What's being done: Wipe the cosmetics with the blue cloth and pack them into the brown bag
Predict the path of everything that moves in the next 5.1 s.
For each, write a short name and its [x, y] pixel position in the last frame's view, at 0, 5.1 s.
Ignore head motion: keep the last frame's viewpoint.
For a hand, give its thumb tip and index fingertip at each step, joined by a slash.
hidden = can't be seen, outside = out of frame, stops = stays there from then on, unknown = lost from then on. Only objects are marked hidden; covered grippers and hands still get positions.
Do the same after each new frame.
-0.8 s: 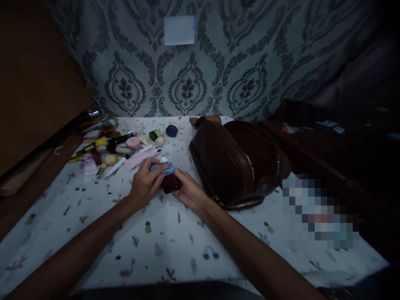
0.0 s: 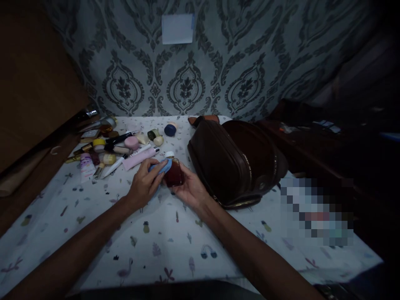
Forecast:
blue cloth: [162, 167] [190, 132]
dark red bottle with white cap: [173, 172] [224, 139]
brown leather bag: [235, 162] [222, 170]
right hand: [176, 162]/[171, 162] [223, 139]/[221, 132]

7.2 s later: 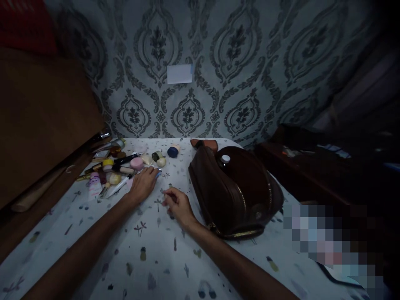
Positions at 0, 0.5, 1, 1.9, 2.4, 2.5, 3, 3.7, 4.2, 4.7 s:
blue cloth: [157, 173] hidden hidden [154, 173] [156, 180] [157, 180] [162, 183] [169, 186] [175, 165] [149, 172]
powder jar with navy lid: [173, 152] [173, 152] [177, 151] [174, 159] [174, 159] [176, 163] [180, 163] [181, 169] [177, 160] [169, 158]
left hand: [156, 176]/[158, 173] [164, 163]/[166, 166] [172, 153]/[181, 146] [172, 158]/[176, 157] [173, 163]/[175, 161] [173, 167]/[178, 161] [176, 169]/[182, 162] [179, 175]/[183, 164] [174, 165]/[180, 158] [159, 156]/[165, 152]

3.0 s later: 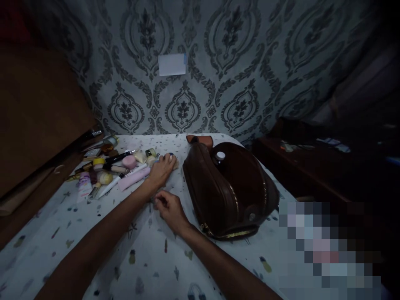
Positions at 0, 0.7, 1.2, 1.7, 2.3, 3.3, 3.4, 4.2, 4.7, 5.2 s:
blue cloth: [156, 182] [161, 185] [167, 163] [141, 170] [112, 178] hidden hidden [108, 164] [138, 166] [138, 168]
powder jar with navy lid: [173, 161] [175, 167] [171, 159] [164, 157] stops
cream and gold tube: [140, 157] [140, 157] [140, 157] [140, 157] [140, 157] [139, 157] [139, 157] [130, 154] stops
left hand: [168, 167]/[176, 160] [172, 173]/[176, 162] [166, 163]/[173, 156] [151, 154]/[158, 150] [115, 163]/[125, 154] [132, 155]/[131, 150] [132, 155]/[131, 150] [119, 155]/[121, 151] [147, 156]/[154, 151] [147, 149]/[147, 149]

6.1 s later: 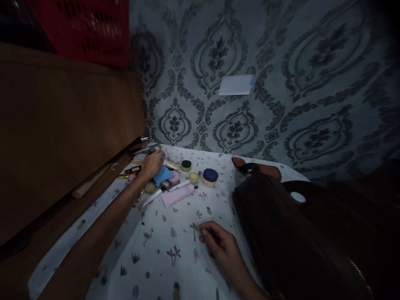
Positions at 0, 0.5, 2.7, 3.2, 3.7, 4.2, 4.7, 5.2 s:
blue cloth: [162, 174] [144, 170] hidden hidden hidden hidden hidden hidden
glass jar with gold lid: [156, 150] [154, 150] [154, 150] [161, 152] [172, 155] [175, 158] [178, 161] [185, 171]
left hand: [164, 158]/[165, 158] [137, 160]/[138, 155] unknown

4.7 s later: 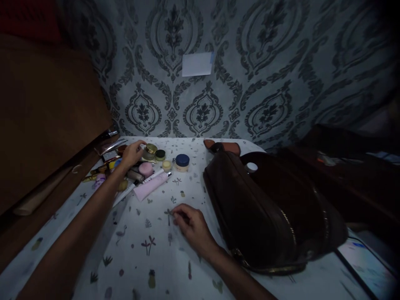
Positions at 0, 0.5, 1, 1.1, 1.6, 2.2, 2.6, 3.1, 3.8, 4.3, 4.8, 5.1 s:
blue cloth: hidden hidden hidden hidden [148, 170] [134, 177] [156, 194] hidden hidden hidden [160, 182] [148, 178]
round pink jar: [146, 169] [146, 169] [146, 169] [146, 169] [146, 169] [146, 169] [146, 169] [147, 168] [168, 177] stops
pink tube with silver cap: [152, 185] [152, 185] [152, 185] [152, 185] [155, 183] [158, 179] [171, 196] [142, 217] stops
glass jar with gold lid: [150, 152] [158, 160] stops
small pale yellow jar: [167, 166] [167, 166] [167, 166] [167, 166] [167, 166] [167, 166] [167, 166] [167, 166] [167, 166] [167, 166] [189, 175] [154, 171]
left hand: [141, 151]/[146, 146] [148, 159]/[152, 160] [158, 148]/[160, 148] [172, 160]/[171, 158] [175, 175]/[176, 168] [155, 192]/[156, 180] [171, 208]/[176, 208] [149, 170]/[146, 164] [172, 182]/[171, 171] [185, 176]/[183, 172] [191, 181]/[188, 174] [155, 177]/[152, 169]

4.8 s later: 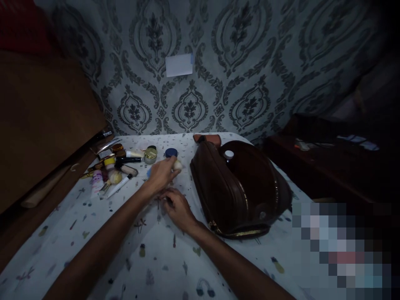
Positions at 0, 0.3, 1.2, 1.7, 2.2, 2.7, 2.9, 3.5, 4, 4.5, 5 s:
blue cloth: [150, 172] [140, 170] [113, 178] [136, 175] [154, 190] [159, 196] [160, 190] [158, 202] [159, 201] [158, 200] [151, 204]
round pink jar: [159, 168] [160, 168] [160, 168] [162, 163] [165, 190] [166, 201] [168, 201] [174, 196] [169, 204] [173, 197] [166, 206]
small pale yellow jar: [177, 166] [146, 165] [142, 166] [141, 167] stops
left hand: [177, 170]/[175, 164] [146, 169]/[143, 162] [139, 175]/[142, 175] [167, 167]/[162, 158] [164, 194]/[163, 179] [155, 198]/[157, 198] [161, 192]/[162, 187] [161, 201]/[156, 206] [160, 202]/[167, 199] [160, 202]/[163, 194] [162, 201]/[163, 194]
right hand: [165, 202]/[159, 200] [163, 202]/[158, 202] [164, 202]/[159, 202] [166, 201]/[160, 198] [163, 200]/[167, 180] [161, 209]/[163, 192] [163, 211]/[165, 193] [165, 204]/[172, 189] [162, 211]/[163, 195] [164, 205]/[167, 189] [163, 221]/[167, 196]

